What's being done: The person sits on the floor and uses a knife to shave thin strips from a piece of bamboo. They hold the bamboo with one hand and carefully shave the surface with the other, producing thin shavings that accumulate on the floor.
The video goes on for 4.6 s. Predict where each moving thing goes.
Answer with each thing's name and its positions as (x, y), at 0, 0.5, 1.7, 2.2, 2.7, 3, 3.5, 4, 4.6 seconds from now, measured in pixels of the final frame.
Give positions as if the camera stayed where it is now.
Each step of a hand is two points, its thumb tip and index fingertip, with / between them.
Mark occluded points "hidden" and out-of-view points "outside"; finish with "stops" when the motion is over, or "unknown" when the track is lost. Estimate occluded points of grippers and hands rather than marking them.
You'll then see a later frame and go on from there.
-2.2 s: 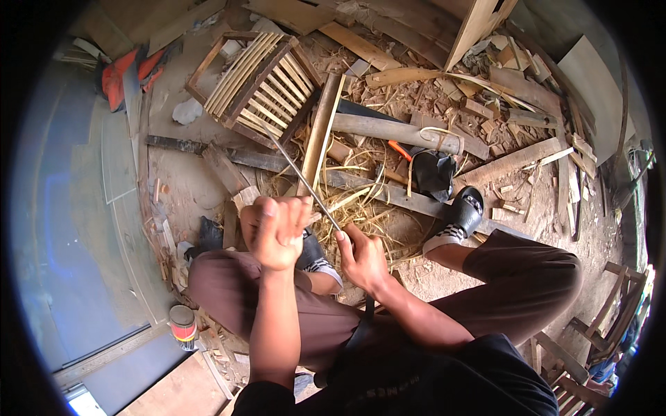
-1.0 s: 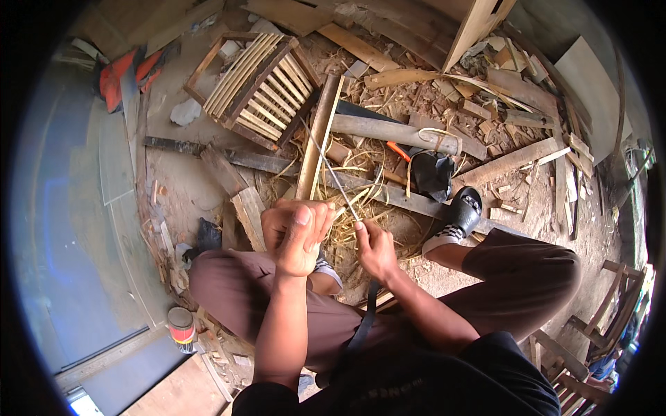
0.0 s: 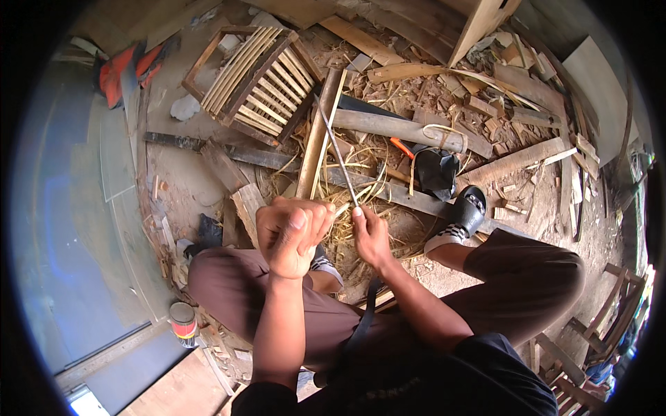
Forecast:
long knife with wooden handle: (346, 175) (317, 203) (307, 195) (301, 194) (296, 191) (306, 192) (305, 193) (304, 200) (350, 211)
thin pale bamboo strip: (337, 212) (310, 211) (334, 225) (333, 224) (330, 225) (329, 225) (318, 224) (315, 225) (311, 218)
left hand: (291, 212)/(295, 252) (231, 192)/(252, 233) (279, 220)/(291, 254) (280, 223)/(296, 257) (267, 216)/(291, 251) (266, 207)/(289, 245) (249, 210)/(277, 246) (244, 207)/(270, 243) (245, 202)/(272, 242)
right hand: (356, 212)/(355, 223) (336, 235)/(343, 240) (339, 240)/(347, 244) (334, 238)/(344, 243) (335, 236)/(348, 246) (339, 231)/(353, 243) (337, 236)/(351, 247) (338, 232)/(350, 241) (353, 217)/(359, 235)

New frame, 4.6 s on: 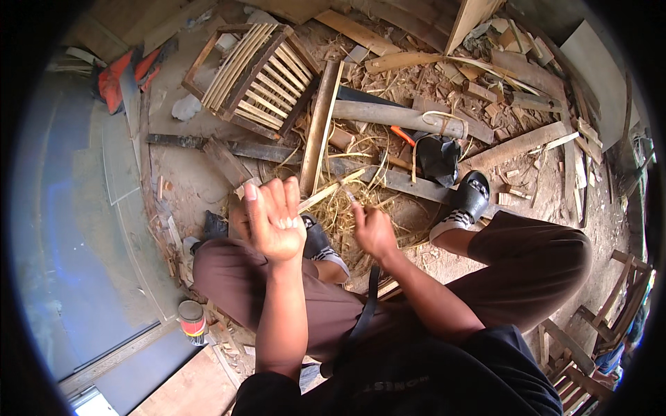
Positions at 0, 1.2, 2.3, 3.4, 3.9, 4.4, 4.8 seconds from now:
long knife with wooden handle: (352, 200) (310, 184) (324, 187) (368, 199) (373, 183) (400, 156) (426, 122)
thin pale bamboo strip: (310, 202) (313, 193) (310, 194) (303, 183) (300, 169) (238, 187) (257, 202)
left hand: (245, 188)/(273, 228) (232, 196)/(269, 227) (234, 185)/(264, 219) (210, 190)/(252, 210) (222, 161)/(268, 188) (132, 229)/(173, 231) (136, 249)/(164, 257)
right hand: (354, 204)/(362, 223) (334, 211)/(346, 223) (342, 215)/(352, 228) (368, 206)/(371, 228) (378, 200)/(376, 221) (390, 171)/(387, 191) (412, 136)/(405, 145)

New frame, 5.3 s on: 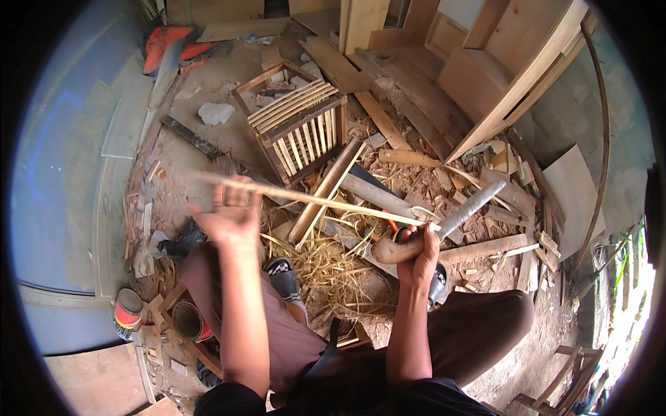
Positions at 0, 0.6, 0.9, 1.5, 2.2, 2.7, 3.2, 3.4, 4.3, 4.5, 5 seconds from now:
long knife with wooden handle: (450, 224) (459, 247) (483, 255) (456, 207) (395, 200) (410, 202) (419, 206) (422, 207) (413, 212) (404, 220) (365, 242)
thin pale bamboo strip: (314, 200) (331, 157) (337, 141) (362, 228) (307, 235) (314, 235) (318, 233) (309, 241) (330, 231) (336, 233) (329, 226)
left hand: (188, 203)/(226, 180) (363, 189)/(402, 180) (353, 158)/(367, 151) (368, 219)/(385, 218) (317, 220)/(313, 247) (320, 223)/(315, 243) (315, 205)/(327, 235) (254, 210)/(301, 207) (280, 211)/(311, 236) (299, 212)/(315, 238) (280, 196)/(301, 230)
right hand: (431, 225)/(424, 221) (447, 237)/(438, 231) (473, 250)/(463, 254) (443, 210)/(435, 216) (384, 201)/(379, 207) (398, 202)/(393, 206) (409, 205)/(402, 208) (410, 207)/(404, 211) (404, 214)/(397, 220) (394, 226)/(389, 232) (362, 263)/(355, 280)

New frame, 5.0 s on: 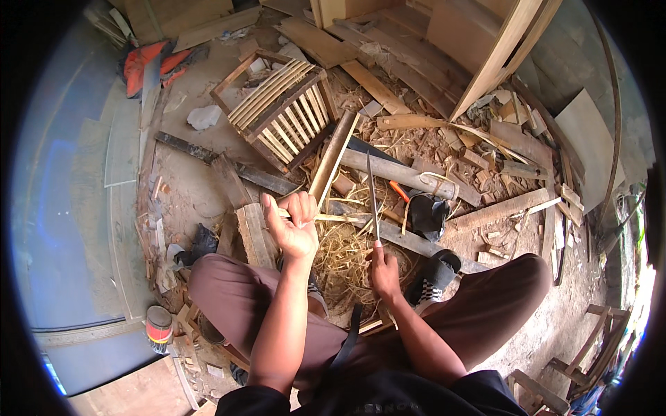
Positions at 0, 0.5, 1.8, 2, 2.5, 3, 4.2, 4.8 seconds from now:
long knife with wooden handle: (376, 220) (382, 220) (381, 202) (362, 231) (365, 239) (358, 223) (360, 245) (364, 250)
thin pale bamboo strip: (321, 217) (320, 212) (328, 219) (322, 222) (341, 226) (337, 226) (335, 225) (317, 216)
left hand: (261, 196)/(293, 226) (265, 190)/(289, 221) (269, 197)/(298, 226) (259, 202)/(290, 229) (291, 206)/(314, 235) (289, 209)/(313, 236) (285, 209)/(311, 235) (255, 199)/(287, 222)
right hand: (375, 243)/(371, 262) (374, 239)/(370, 252) (379, 236)/(366, 251) (366, 243)/(365, 266) (366, 245)/(366, 259) (366, 237)/(369, 261) (358, 254)/(362, 265) (362, 275)/(363, 277)

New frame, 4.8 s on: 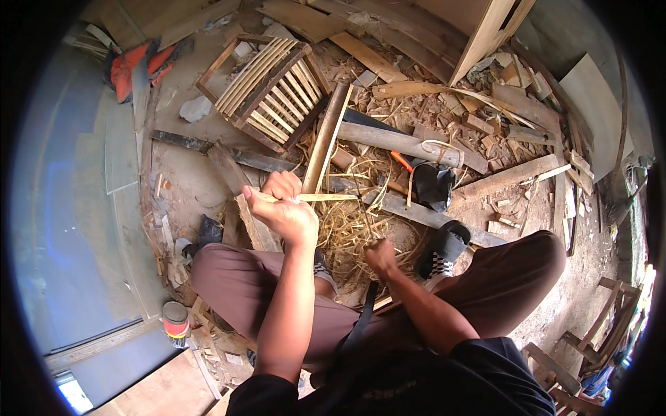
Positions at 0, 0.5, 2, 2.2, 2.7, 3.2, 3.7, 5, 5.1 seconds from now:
long knife with wooden handle: (368, 225) (376, 220) (333, 199) (313, 200) (305, 198) (323, 200) (344, 205) (324, 192) (311, 197)
thin pale bamboo strip: (309, 198) (312, 203) (309, 208) (313, 207) (315, 207) (310, 210) stops
left hand: (241, 187)/(279, 208) (245, 195)/(282, 215) (261, 207)/(289, 228) (266, 204)/(292, 227) (264, 204)/(297, 220) (262, 203)/(290, 193) (261, 206)/(276, 178) (270, 211)/(278, 174) (268, 212)/(277, 174)
right hand: (369, 251)/(370, 253) (377, 249)/(380, 251) (349, 240)/(349, 238) (337, 246)/(339, 244) (333, 243)/(339, 244) (342, 245)/(343, 242) (356, 238)/(357, 226) (341, 236)/(343, 234) (338, 236)/(339, 232)

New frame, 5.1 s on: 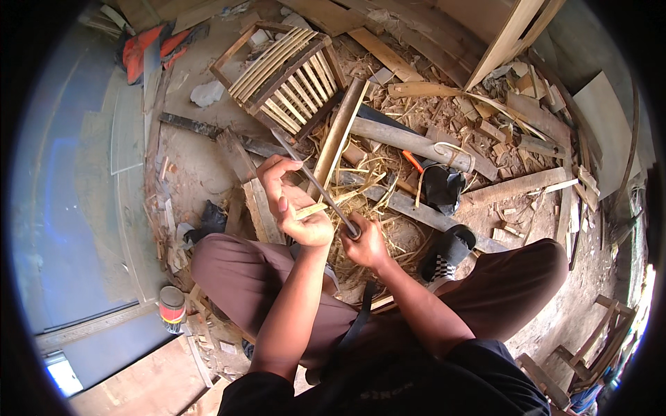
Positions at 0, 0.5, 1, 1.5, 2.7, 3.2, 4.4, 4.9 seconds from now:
long knife with wooden handle: (322, 189) (328, 192) (337, 191) (342, 197) (354, 210) (367, 208) stops
left hand: (281, 201)/(292, 162) (275, 199)/(290, 164) (282, 200)/(294, 162) (277, 199)/(289, 162) (257, 187)/(277, 217) (292, 184)/(303, 214) (281, 175)/(295, 208) (282, 178)/(296, 211)
right hand: (345, 231)/(346, 227) (349, 234)/(350, 232) (354, 237)/(355, 234) (357, 241)/(359, 239) (357, 243)/(357, 240) (369, 238)/(369, 238) (369, 242)/(367, 244) (366, 243)/(368, 246)

